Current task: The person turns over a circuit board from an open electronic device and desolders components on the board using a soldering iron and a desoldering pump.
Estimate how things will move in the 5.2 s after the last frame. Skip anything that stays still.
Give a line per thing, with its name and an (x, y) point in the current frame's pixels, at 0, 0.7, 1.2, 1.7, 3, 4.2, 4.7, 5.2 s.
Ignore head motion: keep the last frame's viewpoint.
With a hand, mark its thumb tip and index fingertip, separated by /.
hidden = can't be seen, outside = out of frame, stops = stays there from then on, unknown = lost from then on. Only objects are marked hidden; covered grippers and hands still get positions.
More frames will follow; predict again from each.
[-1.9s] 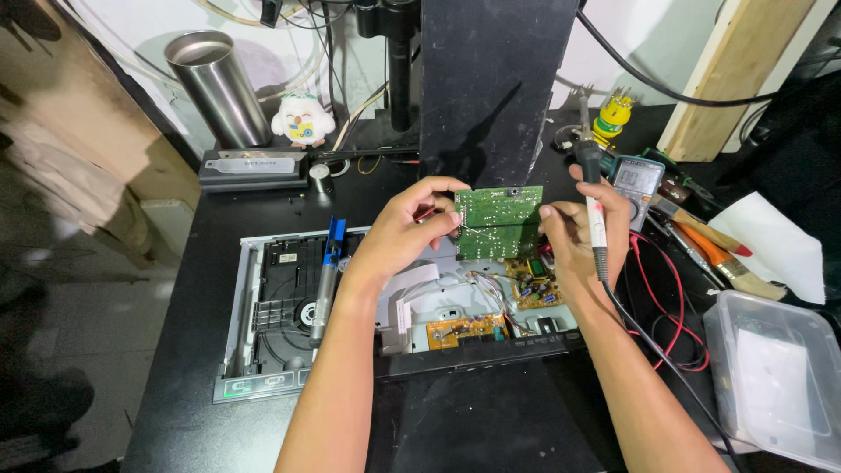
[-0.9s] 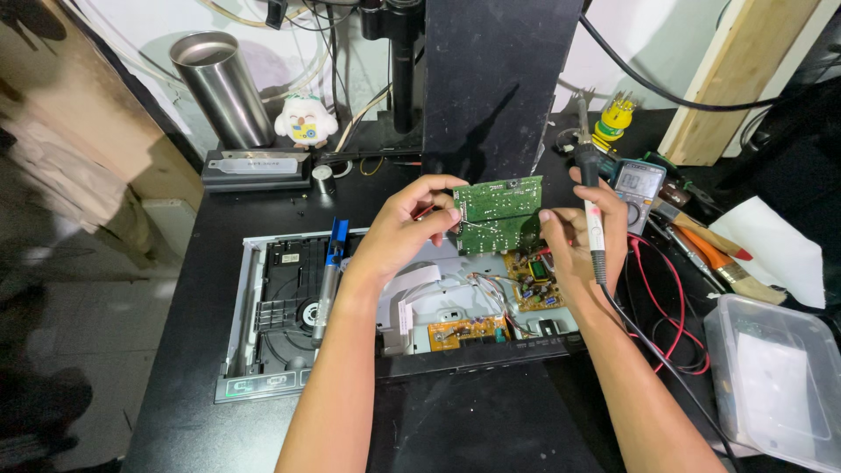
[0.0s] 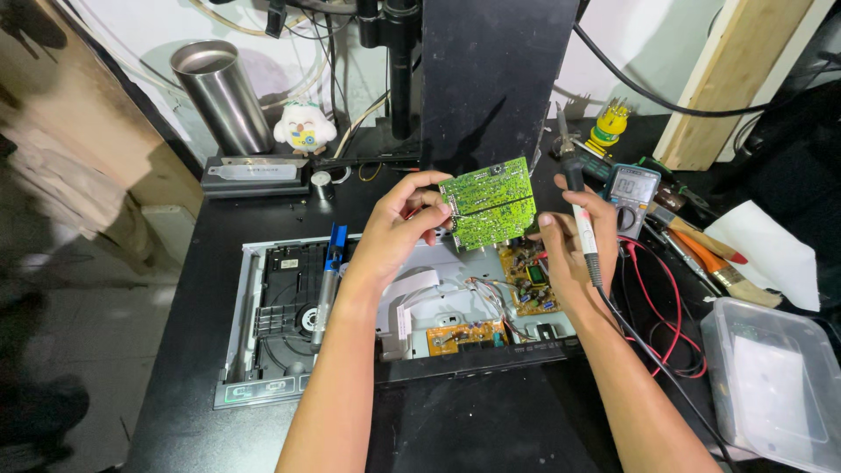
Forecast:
green circuit board: (489, 204) (490, 202) (477, 211) (456, 195) (493, 280) (484, 266) (486, 269) (476, 258)
soldering iron with white and black handle: (578, 204) (580, 204) (546, 228) (585, 228) (572, 229) (550, 227) stops
left hand: (445, 211)/(449, 181) (488, 220)/(443, 173) (493, 224)/(453, 180) (430, 179)/(447, 156) (484, 221)/(522, 255) (488, 229)/(498, 223) (491, 234)/(496, 227) (461, 209)/(501, 241)
right hand: (545, 219)/(572, 195) (534, 229)/(572, 197) (498, 248)/(531, 216) (532, 240)/(578, 220) (512, 253)/(562, 221) (497, 255)/(542, 220) stops

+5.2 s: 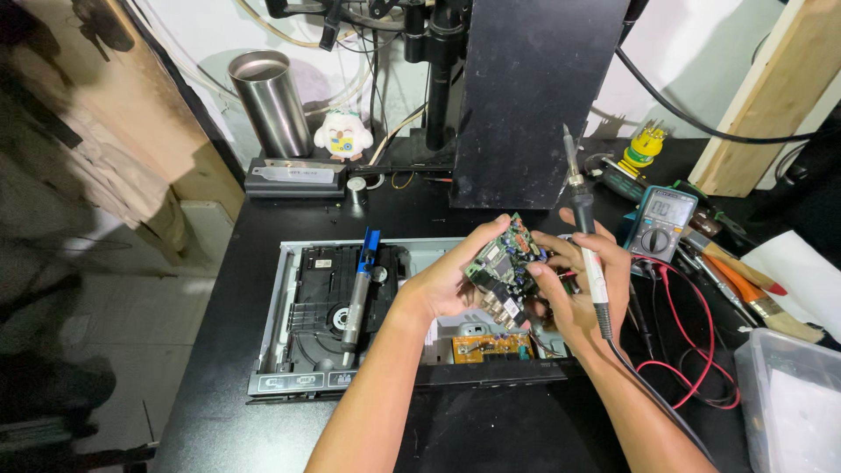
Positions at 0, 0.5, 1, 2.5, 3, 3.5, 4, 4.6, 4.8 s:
green circuit board: (507, 269) (517, 282) (520, 283) (517, 284) (517, 284) (514, 287) (496, 265) (495, 268) (498, 274)
left hand: (496, 221)/(532, 254) (514, 229)/(542, 254) (518, 235)/(538, 252) (507, 225)/(544, 257) (510, 228)/(544, 258) (507, 234)/(539, 258) (484, 204)/(541, 236) (489, 207)/(544, 247) (496, 216)/(540, 255)
right hand: (533, 267)/(581, 234) (530, 270)/(576, 236) (532, 269)/(578, 234) (535, 266)/(585, 236) (534, 268)/(581, 231) (535, 269)/(581, 232) (548, 259)/(595, 233) (540, 266)/(588, 238) (534, 268)/(584, 237)

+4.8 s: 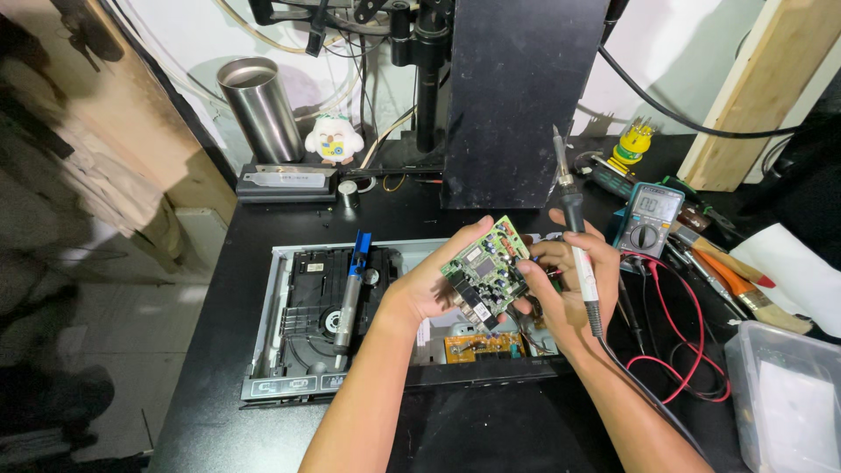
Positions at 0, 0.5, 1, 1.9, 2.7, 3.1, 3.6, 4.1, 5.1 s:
green circuit board: (488, 272) (490, 271) (473, 248) (482, 239) (538, 216) (544, 216) (549, 233) (551, 236) (539, 234)
soldering iron with white and black handle: (578, 243) (575, 245) (573, 249) (577, 243) (622, 245) (623, 248) (625, 243) (615, 242) (596, 240)
left hand: (483, 214)/(529, 253) (484, 214)/(528, 248) (448, 194)/(516, 203) (445, 188)/(488, 196) (511, 246)/(519, 235) (536, 261)/(523, 238) (520, 240)/(531, 235) (516, 229)/(535, 229) (497, 222)/(526, 226)
right hand: (524, 265)/(571, 234) (525, 262)/(570, 236) (500, 308)/(565, 244) (492, 304)/(573, 235) (518, 288)/(617, 240) (525, 287)/(621, 242) (518, 291)/(606, 212) (516, 281)/(609, 239) (512, 285)/(589, 230)

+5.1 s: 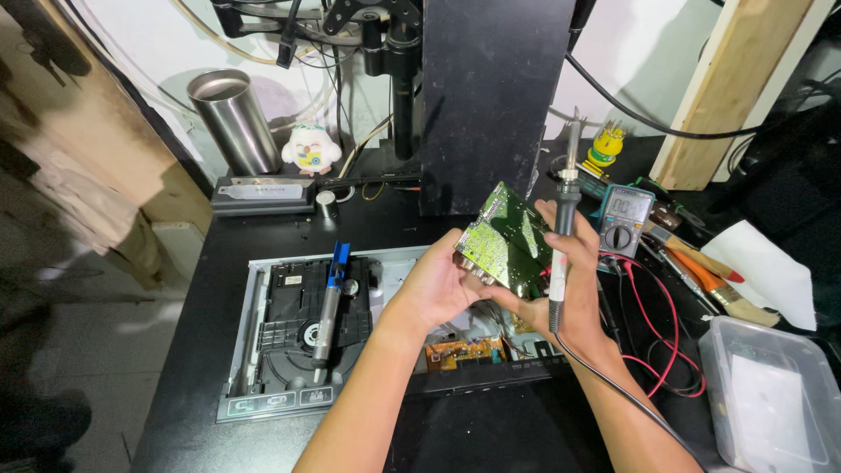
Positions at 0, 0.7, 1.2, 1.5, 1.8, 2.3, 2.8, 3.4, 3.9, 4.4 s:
green circuit board: (509, 240) (496, 254) (489, 259) stops
soldering iron with white and black handle: (561, 244) (527, 239) (526, 239) (556, 225) (567, 229) (567, 238) (562, 249) (556, 253) (556, 254) (557, 273)
red spool of solder wire: hidden (450, 287) (450, 287) (442, 280) (429, 277) (401, 238) (414, 246) (429, 257) stops
left hand: (468, 230)/(496, 233) (464, 263)/(460, 239) (456, 270)/(451, 251) (449, 299)/(437, 263) (436, 289)/(436, 264) (415, 244)/(416, 237) (435, 242)/(432, 237) (444, 259)/(444, 253) (449, 262)/(449, 256) (449, 265)/(449, 259)
right hand: (484, 292)/(553, 235) (487, 301)/(518, 228) (488, 289)/(515, 230) (557, 236)/(558, 214) (566, 228)/(567, 217) (570, 231)/(564, 231) (564, 241)/(562, 243) (555, 243)/(562, 244) (553, 241)/(561, 245) (552, 261)/(567, 269)

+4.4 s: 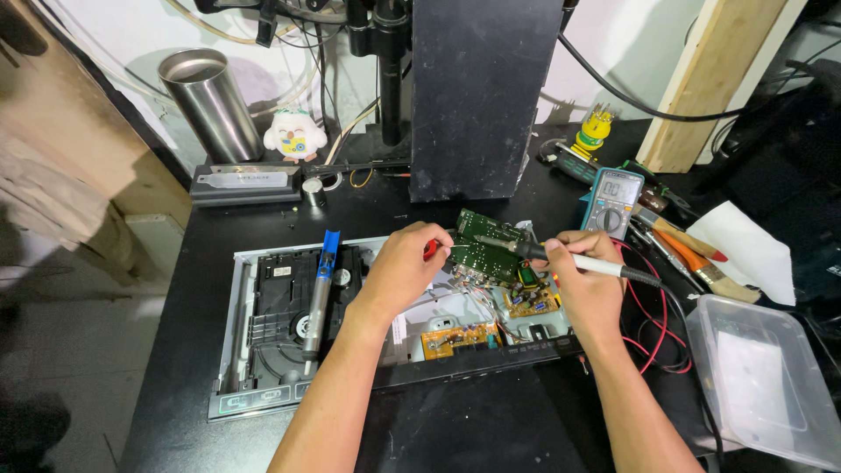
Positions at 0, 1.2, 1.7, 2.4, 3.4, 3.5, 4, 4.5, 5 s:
soldering iron with white and black handle: (557, 256) (556, 261) (554, 263) (551, 262) (543, 268) stops
red spool of solder wire: (431, 247) (430, 228) (426, 238) stops
left hand: (448, 251)/(448, 244) (443, 236)/(442, 226) (442, 245)/(442, 238) stops
right hand: (552, 245)/(567, 252) (549, 246)/(557, 253) (546, 247)/(554, 254) (545, 248)/(552, 256) (534, 255)/(545, 261) stops

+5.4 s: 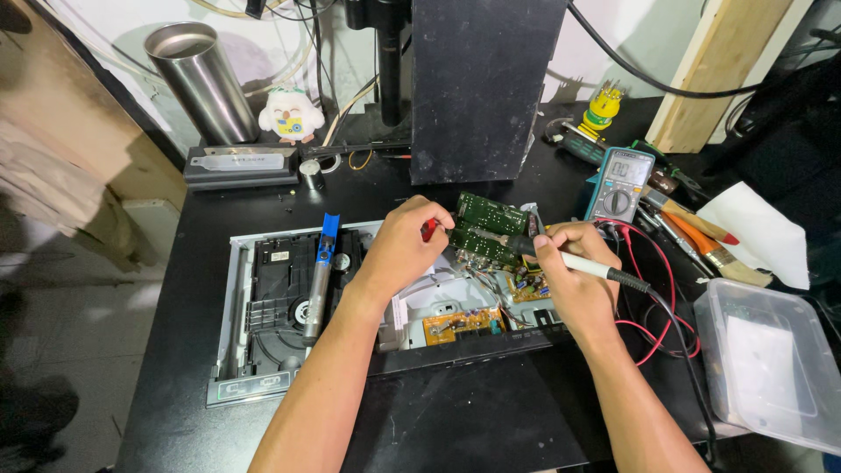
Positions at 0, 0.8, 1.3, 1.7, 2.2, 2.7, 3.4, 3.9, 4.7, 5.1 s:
soldering iron with white and black handle: (548, 254) (547, 256) (546, 256) (546, 256) (558, 254) (560, 252) (571, 256) (556, 249) (550, 245) (549, 248)
red spool of solder wire: (430, 229) (433, 230) (435, 230) (430, 226) (422, 225) (421, 244) (405, 253) stops
blue and silver desoldering pump: (321, 279) (321, 279) (321, 279) (321, 279) (321, 279) (321, 279) (316, 285) (313, 290) (391, 180) (387, 182)
left hand: (443, 233)/(448, 225) (445, 234)/(450, 222) (448, 234)/(451, 222) (441, 228)/(445, 215) (435, 226)/(435, 214) (430, 246)/(427, 238) (379, 235)/(366, 215) (330, 277)/(301, 246) (360, 151)/(391, 150) (361, 162)/(367, 147)

